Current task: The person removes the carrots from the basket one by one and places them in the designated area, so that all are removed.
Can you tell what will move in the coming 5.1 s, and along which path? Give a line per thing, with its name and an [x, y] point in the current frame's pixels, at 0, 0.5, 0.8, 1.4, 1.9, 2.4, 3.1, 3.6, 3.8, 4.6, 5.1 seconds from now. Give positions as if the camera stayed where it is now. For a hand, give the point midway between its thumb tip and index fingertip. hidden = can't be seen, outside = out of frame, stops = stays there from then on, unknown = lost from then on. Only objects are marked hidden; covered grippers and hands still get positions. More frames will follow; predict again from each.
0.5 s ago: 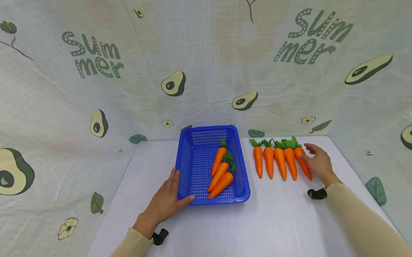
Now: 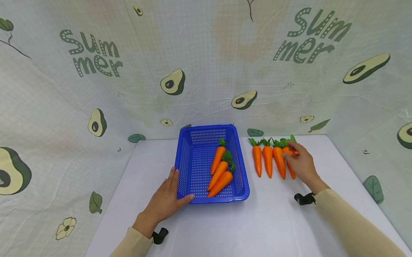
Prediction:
orange toy carrot with green leaves: [218, 158] [218, 158] [218, 158] [218, 158] [218, 158] [218, 158] [218, 158] [218, 158] [217, 159] [216, 160] [207, 161]
right hand: [289, 149] [265, 151] [252, 153] [236, 156] [226, 154] [221, 151] [220, 146] [221, 144] [220, 144] [217, 148] [208, 151]

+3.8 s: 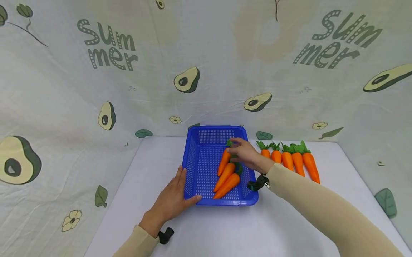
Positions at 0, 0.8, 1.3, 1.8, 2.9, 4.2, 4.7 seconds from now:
orange toy carrot with green leaves: [225, 160] [223, 160] [214, 161] [198, 164] [197, 164] [210, 153] [219, 152]
right hand: [230, 146] [226, 149] [216, 151] [201, 158] [196, 156] [212, 145] [222, 144]

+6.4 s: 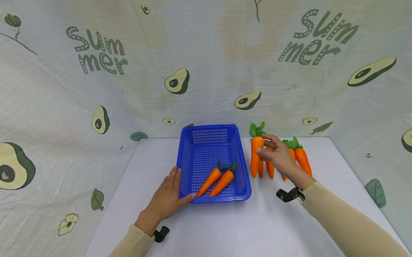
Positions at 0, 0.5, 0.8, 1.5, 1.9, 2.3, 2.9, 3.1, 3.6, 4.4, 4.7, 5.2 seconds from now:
orange toy carrot with green leaves: [256, 153] [263, 161] [277, 161] [277, 183] [274, 190] [273, 189] [272, 190] [272, 190] [271, 189] [265, 186] stops
right hand: [262, 143] [269, 151] [282, 152] [280, 176] [274, 181] [273, 180] [272, 182] [272, 182] [274, 182] [268, 161] [248, 158] [223, 162]

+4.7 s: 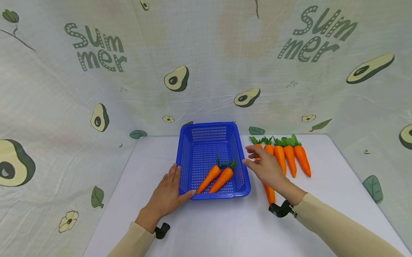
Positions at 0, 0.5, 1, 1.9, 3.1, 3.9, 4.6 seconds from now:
orange toy carrot with green leaves: [211, 176] [211, 176] [211, 176] [209, 177] [206, 173] [198, 168] [201, 159]
right hand: [247, 155] [223, 160] [215, 162] [215, 167] [205, 167] [196, 164] [199, 153]

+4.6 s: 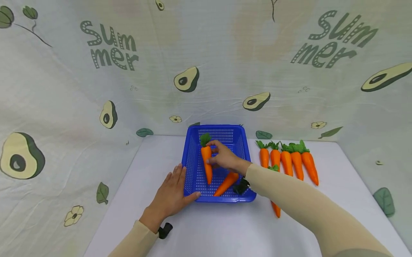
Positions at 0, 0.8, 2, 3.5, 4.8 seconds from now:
orange toy carrot with green leaves: [207, 161] [224, 158] [277, 169] [292, 193] [290, 188]
right hand: [206, 155] [225, 150] [276, 161] [291, 187] [294, 172]

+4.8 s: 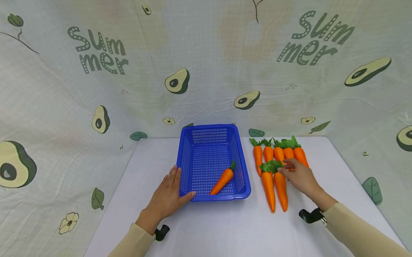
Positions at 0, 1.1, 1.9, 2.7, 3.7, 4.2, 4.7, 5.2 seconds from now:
orange toy carrot with green leaves: [224, 180] [224, 180] [220, 182] [215, 171] [207, 172] [190, 175] [189, 173] [190, 166]
right hand: [285, 167] [223, 163] [220, 172] [215, 153] [209, 153] [192, 163] [188, 166] [189, 158]

